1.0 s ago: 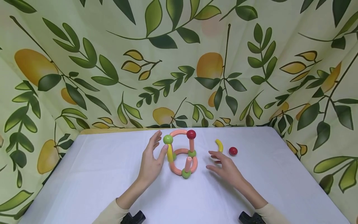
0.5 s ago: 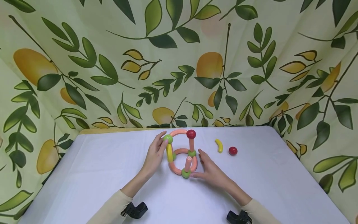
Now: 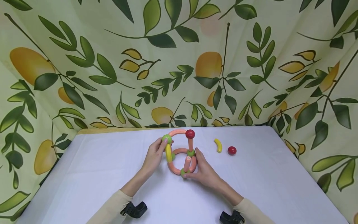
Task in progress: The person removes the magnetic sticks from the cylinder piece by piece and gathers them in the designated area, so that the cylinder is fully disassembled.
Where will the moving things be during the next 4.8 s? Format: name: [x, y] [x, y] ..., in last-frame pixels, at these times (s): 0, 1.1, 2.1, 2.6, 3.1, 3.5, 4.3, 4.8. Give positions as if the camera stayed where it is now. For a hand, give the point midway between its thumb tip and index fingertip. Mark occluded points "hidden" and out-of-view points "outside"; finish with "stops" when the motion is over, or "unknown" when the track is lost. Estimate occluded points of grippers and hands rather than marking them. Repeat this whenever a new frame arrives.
straight pink magnetic stick: [187, 164] [196, 163] [202, 157] [201, 158] [203, 156] [204, 155] [210, 150] [230, 143]
curved yellow magnetic stick: [168, 153] [176, 159] [182, 160] stops
left hand: [170, 140] [174, 149] [178, 152] [178, 151] [178, 152] [179, 152] [178, 154] [179, 155]
right hand: [191, 162] [191, 163] [200, 163] [201, 165] [201, 163] [201, 161] [207, 155] [228, 147]

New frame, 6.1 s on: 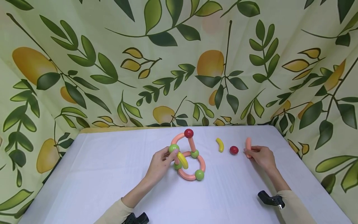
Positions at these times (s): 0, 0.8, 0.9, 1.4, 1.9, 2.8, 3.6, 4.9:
right hand: [252, 152] [252, 148] [251, 147] [235, 144] [215, 143] [195, 148] stops

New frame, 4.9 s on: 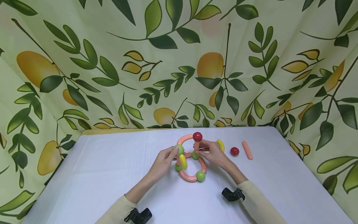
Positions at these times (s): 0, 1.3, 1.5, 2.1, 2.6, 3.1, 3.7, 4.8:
curved yellow magnetic stick: [183, 162] [184, 162] [184, 162] [184, 160] [184, 161] [185, 162] [196, 158] [234, 166]
right hand: [197, 151] [193, 159] [188, 161] [184, 163] [184, 161] [186, 162] [199, 156] [238, 164]

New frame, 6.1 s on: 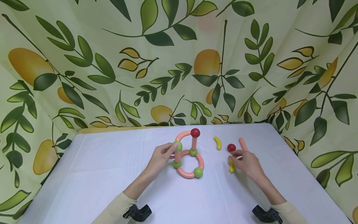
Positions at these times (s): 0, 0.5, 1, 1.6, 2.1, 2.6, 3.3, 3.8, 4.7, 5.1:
left hand: [181, 147] [181, 147] [181, 146] [181, 148] [182, 150] [173, 143] [185, 124] [187, 128] [184, 137] [184, 140]
right hand: [234, 159] [211, 162] [197, 168] [199, 165] [201, 161] [202, 162] [201, 161] [202, 160] [198, 156] [195, 154]

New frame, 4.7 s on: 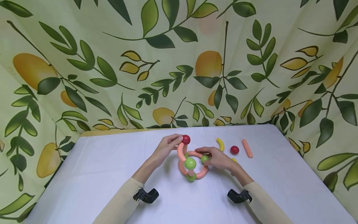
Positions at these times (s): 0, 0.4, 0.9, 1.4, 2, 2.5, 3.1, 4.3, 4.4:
left hand: [186, 139] [186, 142] [185, 142] [176, 142] [182, 154] [190, 161] [189, 157] stops
right hand: [200, 158] [197, 156] [201, 152] [207, 152] [203, 167] [198, 171] [198, 170] [200, 166] [200, 166]

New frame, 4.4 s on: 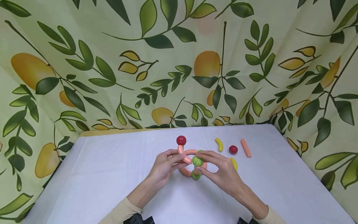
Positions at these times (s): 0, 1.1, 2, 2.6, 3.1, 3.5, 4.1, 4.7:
left hand: [187, 156] [182, 155] [180, 154] [185, 158] [193, 167] [198, 168] [200, 169] [200, 170]

